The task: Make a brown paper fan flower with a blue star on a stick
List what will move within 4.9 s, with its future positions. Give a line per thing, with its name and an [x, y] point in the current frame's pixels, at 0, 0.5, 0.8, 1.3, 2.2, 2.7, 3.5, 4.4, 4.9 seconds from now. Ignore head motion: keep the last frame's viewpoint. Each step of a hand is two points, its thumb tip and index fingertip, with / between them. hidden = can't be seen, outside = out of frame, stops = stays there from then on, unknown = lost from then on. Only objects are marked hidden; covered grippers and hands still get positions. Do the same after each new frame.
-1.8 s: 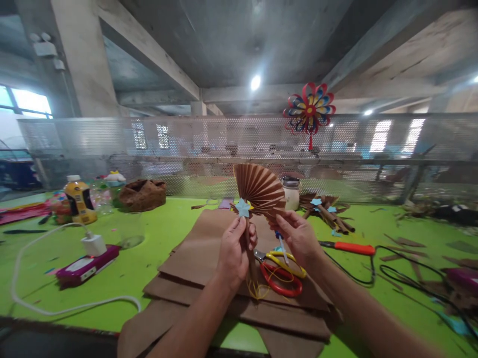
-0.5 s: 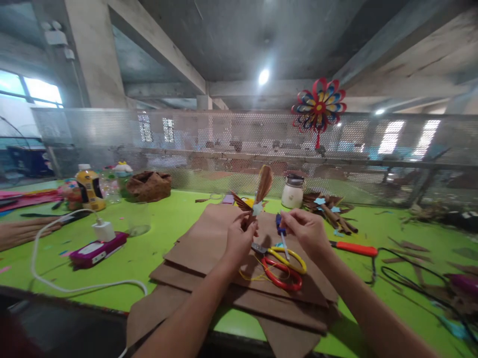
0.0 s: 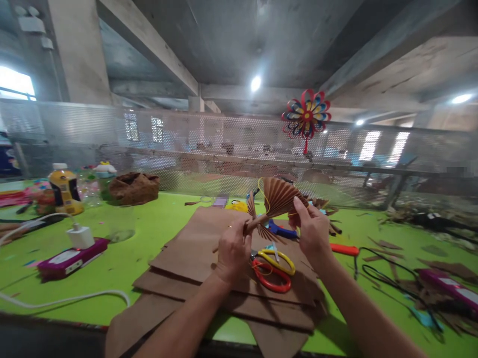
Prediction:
brown paper fan flower with blue star: [267, 211] [265, 205] [261, 205] [261, 206] [236, 206] [233, 208] [232, 204] [251, 207] [237, 203]
left hand: [247, 233]/[249, 221] [249, 228]/[253, 219] [245, 225]/[248, 218] [251, 228]/[253, 223] [239, 216]/[246, 218] [239, 216]/[244, 219] [234, 214]/[243, 216] [250, 223]/[257, 226] [239, 216]/[245, 220]
right hand: [297, 201]/[293, 212] [289, 210]/[287, 218] [273, 225]/[269, 225] [270, 232]/[265, 229] [256, 252]/[246, 238] [249, 266]/[239, 252] [253, 280]/[252, 287] [252, 243]/[249, 251] [251, 260]/[256, 270]

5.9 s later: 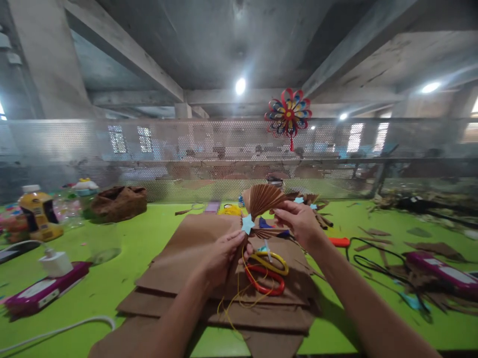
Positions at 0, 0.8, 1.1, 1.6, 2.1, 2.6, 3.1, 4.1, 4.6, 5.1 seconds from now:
right hand: [275, 211]/[273, 211] [278, 211]/[274, 211] [279, 209]/[277, 209] [285, 206]/[285, 205] [286, 206]/[285, 206] [287, 207]/[287, 204] [286, 209]/[287, 205] [289, 208]/[289, 206] [291, 207]/[290, 204] [287, 205]/[287, 203]

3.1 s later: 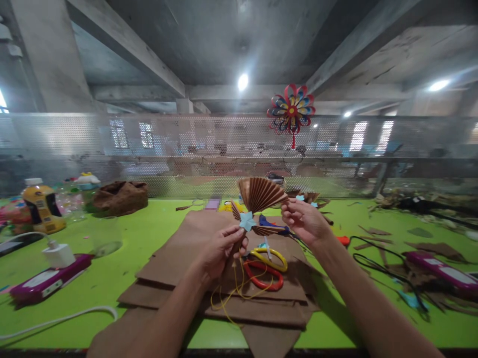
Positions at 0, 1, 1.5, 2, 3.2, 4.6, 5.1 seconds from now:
brown paper fan flower with blue star: [249, 215] [253, 218] [254, 221] [249, 216] [231, 206] [226, 204] [226, 205]
left hand: [245, 233]/[247, 235] [246, 235]/[247, 241] [247, 237]/[246, 242] [243, 233]/[244, 237] [231, 223]/[234, 222] [226, 220]/[229, 222] [226, 220]/[230, 221]
right hand: [286, 206]/[287, 202] [289, 205]/[289, 203] [291, 204]/[289, 202] [287, 202]/[287, 200] [255, 227]/[255, 232] [229, 294]/[229, 300] [230, 286]/[234, 292]

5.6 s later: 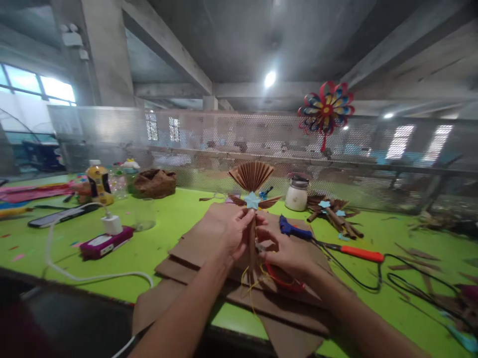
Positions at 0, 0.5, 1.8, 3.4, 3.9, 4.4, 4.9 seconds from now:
brown paper fan flower with blue star: [252, 198] [241, 197] [255, 195] [325, 202] [326, 206] stops
left hand: [255, 213]/[256, 213] [245, 209]/[245, 210] [269, 215]/[266, 210] [281, 240]/[270, 249] [260, 219]/[252, 221] [254, 218]/[252, 225] [278, 268]/[277, 281]
right hand: [261, 260]/[252, 243] [250, 271]/[253, 286] [256, 237]/[256, 243] [330, 207]/[335, 213] [299, 213]/[300, 219] [300, 224]/[301, 238] [292, 233]/[289, 237]

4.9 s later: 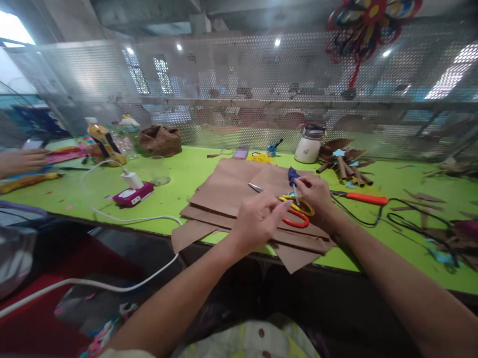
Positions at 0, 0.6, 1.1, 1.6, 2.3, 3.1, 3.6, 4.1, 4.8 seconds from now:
long brown paper strip: hidden hidden hidden hidden hidden hidden hidden [206, 177] [197, 173]
left hand: [286, 207]/[283, 217] [193, 244]/[199, 231] [200, 227]/[202, 224] [192, 231]/[208, 223] [205, 220]/[210, 216] unknown
right hand: [298, 181]/[295, 184] [249, 242]/[240, 226] [251, 208]/[251, 215] [256, 197]/[257, 206] [260, 197]/[257, 204] [261, 202]/[257, 204] stops

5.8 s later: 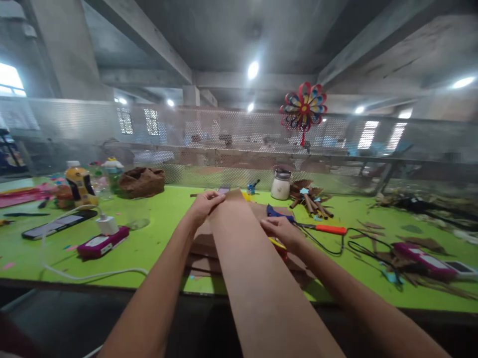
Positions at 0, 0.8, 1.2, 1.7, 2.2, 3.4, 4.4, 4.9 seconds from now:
long brown paper strip: [258, 273] [272, 294] [278, 290] [275, 272] [271, 265] stops
left hand: [226, 196]/[223, 200] [250, 220]/[248, 218] [260, 219]/[260, 215] [258, 219]/[261, 214] [259, 219]/[257, 216] [259, 216]/[261, 224] [262, 220]/[258, 226] [261, 221]/[254, 228]

